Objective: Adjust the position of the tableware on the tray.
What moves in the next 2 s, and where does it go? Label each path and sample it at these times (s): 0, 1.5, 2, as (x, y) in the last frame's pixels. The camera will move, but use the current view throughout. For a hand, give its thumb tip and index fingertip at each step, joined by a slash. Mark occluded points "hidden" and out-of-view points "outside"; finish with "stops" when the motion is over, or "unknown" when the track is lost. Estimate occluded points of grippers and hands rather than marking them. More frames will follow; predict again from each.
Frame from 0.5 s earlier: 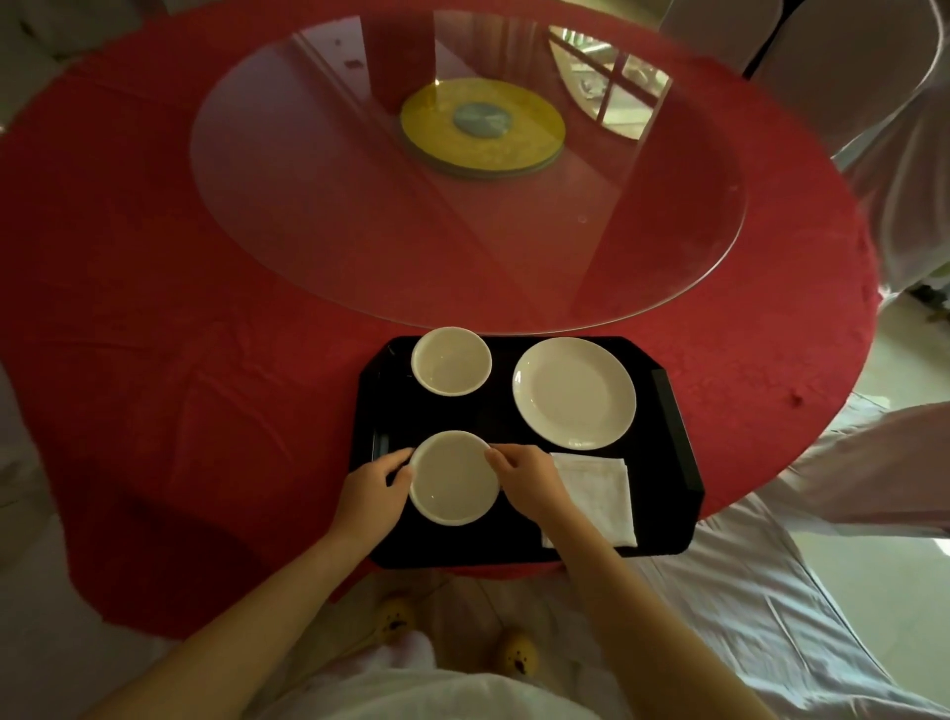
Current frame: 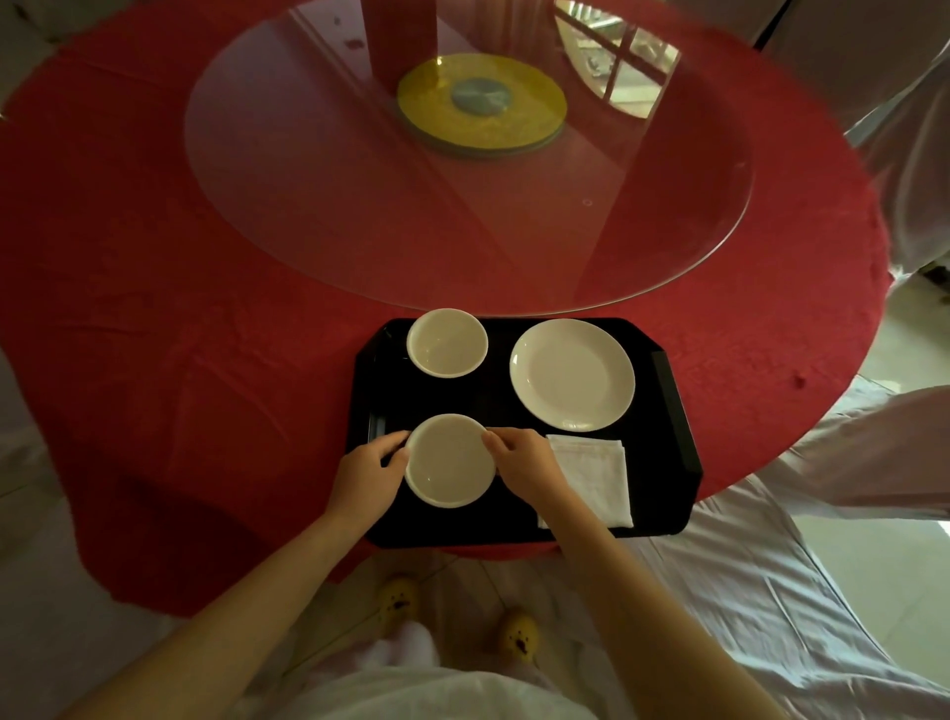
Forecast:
left hand: (407, 444)/(408, 426) (540, 413)/(527, 388) (551, 431)/(531, 392)
right hand: (487, 431)/(474, 437) (629, 407)/(623, 400) (646, 417)/(640, 400)

